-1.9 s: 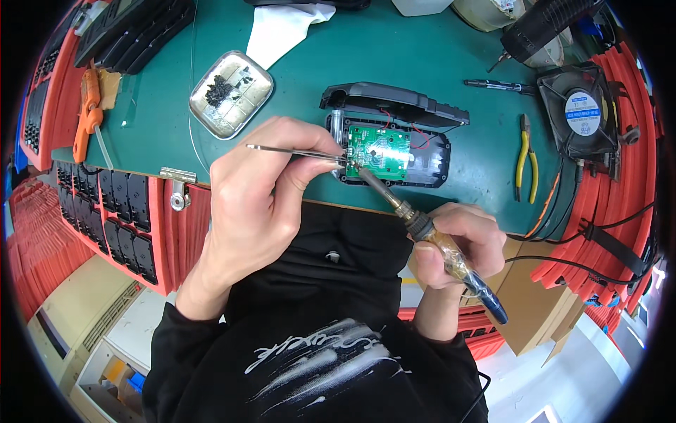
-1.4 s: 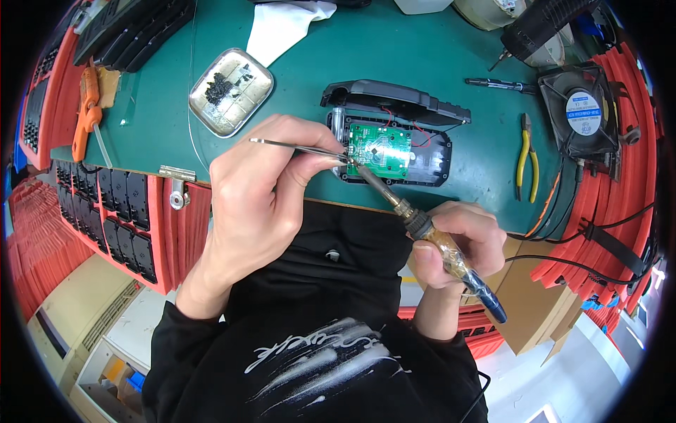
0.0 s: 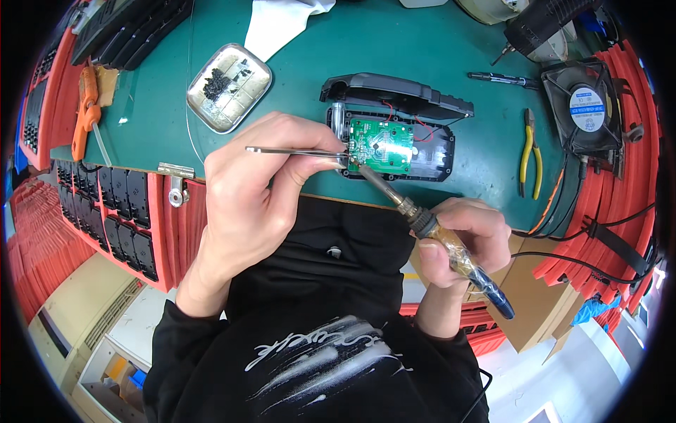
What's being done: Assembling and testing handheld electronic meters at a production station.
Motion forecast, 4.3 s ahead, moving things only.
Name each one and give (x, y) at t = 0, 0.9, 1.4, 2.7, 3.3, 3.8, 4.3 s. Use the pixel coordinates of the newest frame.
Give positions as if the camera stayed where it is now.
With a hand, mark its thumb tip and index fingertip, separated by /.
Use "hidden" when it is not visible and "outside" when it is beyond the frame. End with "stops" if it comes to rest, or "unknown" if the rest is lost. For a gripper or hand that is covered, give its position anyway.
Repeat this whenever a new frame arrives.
metal tweezers: (298, 152) (301, 139) stops

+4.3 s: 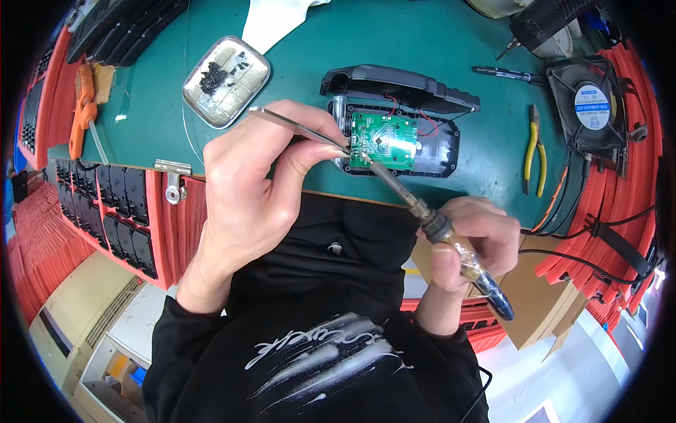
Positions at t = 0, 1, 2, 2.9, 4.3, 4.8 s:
soldering iron: (441, 233) (487, 239) (635, 148) (646, 163) stops
metal tweezers: (301, 129) (246, 189) hidden (297, 213) (307, 202) (420, 214)
left hand: (327, 140)/(326, 137) (298, 189)/(295, 178) unknown
right hand: (418, 255)/(456, 221) (502, 252)/(512, 229) (646, 172)/(642, 160) (620, 139)/(615, 136) (613, 154)/(613, 157) (469, 191)/(446, 178)

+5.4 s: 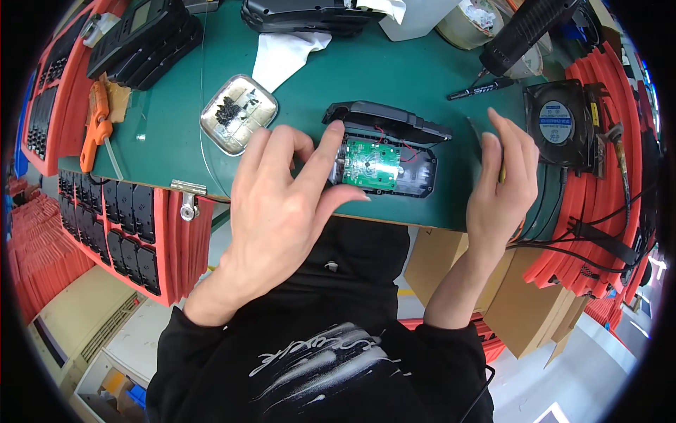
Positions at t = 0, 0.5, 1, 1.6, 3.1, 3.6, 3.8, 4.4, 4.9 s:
black handheld meter with back cover: (384, 153) (387, 156) (382, 158) (380, 166) (392, 173) (390, 150) (390, 152) (368, 140) (367, 158)
black electric screwdriver: (525, 29) (525, 29) (525, 29) (525, 29) (525, 29) (546, 23) (579, 94) (95, 42) (78, 54)
left hand: (341, 192)/(335, 130) (375, 197)/(383, 152) (352, 203)/(348, 161) (337, 197)/(325, 153) (367, 208)/(392, 135) (373, 178)/(399, 121) (375, 180)/(390, 118) (359, 176)/(374, 127) (361, 181)/(369, 134)
right hand: (491, 138)/(489, 124) (428, 149)/(431, 135) (432, 153)/(435, 144) (402, 209)/(425, 201) (426, 181)/(421, 147) (521, 1)/(546, 5) unknown

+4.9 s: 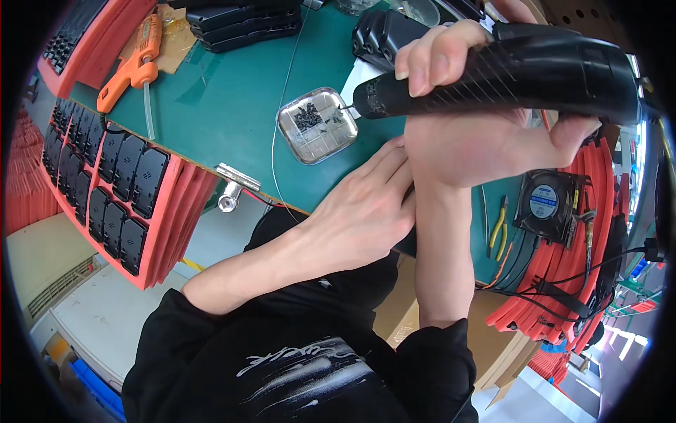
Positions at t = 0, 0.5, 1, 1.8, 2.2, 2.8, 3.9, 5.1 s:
black handheld meter with back cover: (409, 201) (419, 193) (420, 195) (423, 195) (418, 194) (416, 194) (399, 196) (415, 192)
black electric screwdriver: (496, 76) (550, 258) (540, 261) (538, 258) (541, 197) (539, 187) (496, 114) (533, 252)
left hand: (398, 218)/(416, 182) (404, 213)/(413, 189) (402, 213)/(409, 200) (397, 216)/(409, 193) (390, 223)/(404, 182) (395, 221)/(403, 183) (394, 218)/(409, 183) (387, 199)/(390, 190)
right hand: (635, 174)/outside (605, 318)/(616, 248) (587, 316)/(602, 247) (585, 314)/(602, 242) (583, 226)/(595, 155) (545, 181)/(555, 116) (511, 69)/outside (596, 300)/(605, 241)

